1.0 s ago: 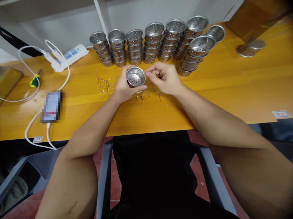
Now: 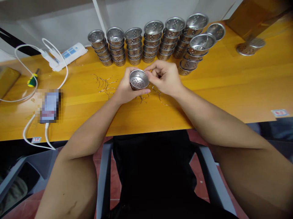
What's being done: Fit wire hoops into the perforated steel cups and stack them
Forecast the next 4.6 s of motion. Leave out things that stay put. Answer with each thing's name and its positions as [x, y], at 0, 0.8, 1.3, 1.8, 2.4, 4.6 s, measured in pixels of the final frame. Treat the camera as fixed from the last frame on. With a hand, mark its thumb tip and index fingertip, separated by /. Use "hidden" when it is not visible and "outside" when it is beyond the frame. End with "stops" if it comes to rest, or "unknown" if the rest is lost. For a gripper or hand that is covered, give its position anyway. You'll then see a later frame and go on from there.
perforated steel cup: [139, 80] [141, 82] [138, 82] [138, 82] [136, 78] [210, 34]
thin curved wire hoop: [144, 72] [142, 76] [141, 80] [140, 81] [138, 77] hidden
left hand: [145, 96]/[138, 70] [149, 96]/[141, 75] [146, 95]/[140, 76] [147, 93]/[141, 76] [144, 89]/[136, 71] [144, 89]/[140, 73]
right hand: [140, 74]/[145, 76] [137, 78]/[144, 76] [140, 86]/[147, 79] [140, 89]/[146, 81] [143, 81]/[139, 69] [202, 51]/[211, 25]

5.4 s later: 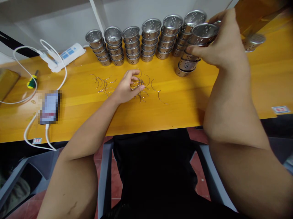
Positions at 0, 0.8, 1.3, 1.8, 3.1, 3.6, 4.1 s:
perforated steel cup: [204, 34] [201, 37] [201, 47] [206, 45] [204, 42] stops
left hand: [142, 89]/[139, 75] [141, 88]/[140, 76] [141, 89]/[140, 75] [140, 89]/[140, 76] [141, 88]/[141, 78] [141, 87]/[139, 78] [136, 84]/[135, 76]
right hand: [190, 58]/[208, 28] [184, 76]/[198, 40] [181, 78]/[195, 49] [184, 66]/[197, 49] [203, 46]/[221, 26] [138, 92]/[139, 82] [148, 79]/[151, 75]

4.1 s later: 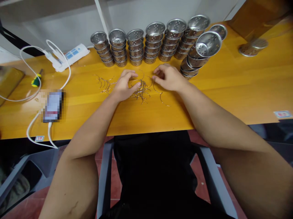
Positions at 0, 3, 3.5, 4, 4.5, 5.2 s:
perforated steel cup: hidden [180, 65] [158, 65] [158, 64] [140, 74] [134, 74]
perforated steel cup: [219, 32] [187, 58] [161, 55] [163, 56] [145, 64] hidden
perforated steel cup: hidden [175, 71] [155, 73] [157, 71] stops
left hand: [138, 85]/[138, 77] [140, 87]/[140, 80] [139, 87]/[139, 79] [140, 87]/[139, 80] [144, 90]/[138, 67] [140, 86]/[129, 66]
right hand: [150, 80]/[153, 76] [179, 73]/[179, 71] [156, 62]/[159, 65] [156, 63]/[161, 65] [145, 79]/[145, 75] unknown

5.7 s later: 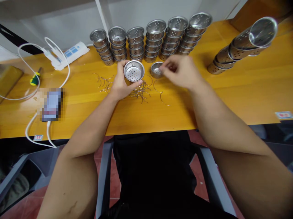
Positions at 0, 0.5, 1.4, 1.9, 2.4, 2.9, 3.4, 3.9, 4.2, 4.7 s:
perforated steel cup: [134, 72] [133, 71] [132, 74] [136, 79] [138, 82] [139, 84] [133, 76] [141, 77] [137, 78] [140, 79]
thin curved wire hoop: hidden [144, 88] [147, 81] [149, 69] [150, 66] [147, 73] [153, 65] [149, 66] [148, 67] [145, 72]
left hand: [140, 82]/[130, 63] [140, 80]/[129, 62] [142, 86]/[132, 65] [144, 94]/[138, 70] [145, 97]/[142, 74] [146, 99]/[143, 76] [143, 91]/[133, 66] [145, 92]/[139, 64] [146, 92]/[138, 68] [145, 96]/[139, 71]
right hand: [159, 70]/[159, 71] [146, 88]/[145, 90] [146, 81]/[145, 82] [150, 64]/[149, 67] [153, 67]/[153, 67] [146, 77]/[148, 77] [153, 66]/[152, 70] [149, 69]/[147, 68] [148, 68]/[146, 68] [142, 75]/[143, 75]

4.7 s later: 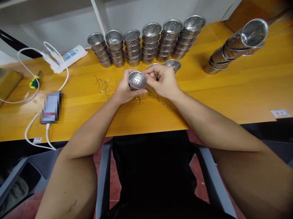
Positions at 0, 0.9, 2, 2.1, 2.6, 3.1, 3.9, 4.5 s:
perforated steel cup: [137, 81] [135, 82] [136, 82] [135, 81] [135, 80] [139, 82] [189, 68] hidden
thin curved wire hoop: [142, 74] [138, 81] [138, 80] [137, 80] hidden hidden hidden hidden
left hand: [143, 97]/[137, 73] [143, 94]/[139, 77] [144, 94]/[139, 75] [143, 92]/[137, 73] [142, 92]/[135, 72] [144, 97]/[137, 71] [143, 90]/[138, 71] [143, 90]/[139, 74]
right hand: [139, 76]/[141, 76] [139, 85]/[141, 82] [138, 88]/[141, 77] [140, 85]/[141, 74] [138, 93]/[136, 84] [135, 96]/[133, 69] [183, 74]/[191, 63] [183, 71]/[179, 71]

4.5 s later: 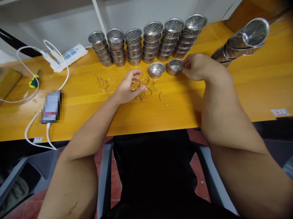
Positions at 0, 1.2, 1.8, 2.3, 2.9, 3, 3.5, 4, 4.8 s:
perforated steel cup: [175, 67] [136, 74] [134, 74] [134, 74] [133, 73] [135, 75] [136, 78] [141, 75] [139, 78]
thin curved wire hoop: hidden hidden [144, 89] [146, 80] [152, 67] [150, 64] [148, 68] [147, 69] [145, 72]
left hand: [144, 89]/[140, 74] [142, 89]/[135, 64] [142, 84]/[133, 66] [142, 85]/[132, 66] [141, 84]/[131, 64] [142, 86]/[133, 65] [145, 93]/[136, 69] [146, 90]/[139, 65] [146, 93]/[139, 69]
right hand: [184, 70]/[180, 70] [142, 86]/[140, 76] [146, 90]/[144, 89] [147, 81]/[148, 82] [150, 67]/[148, 66] [149, 68]/[147, 66] [147, 70]/[146, 70] [144, 73]/[143, 66] [143, 74]/[142, 73]

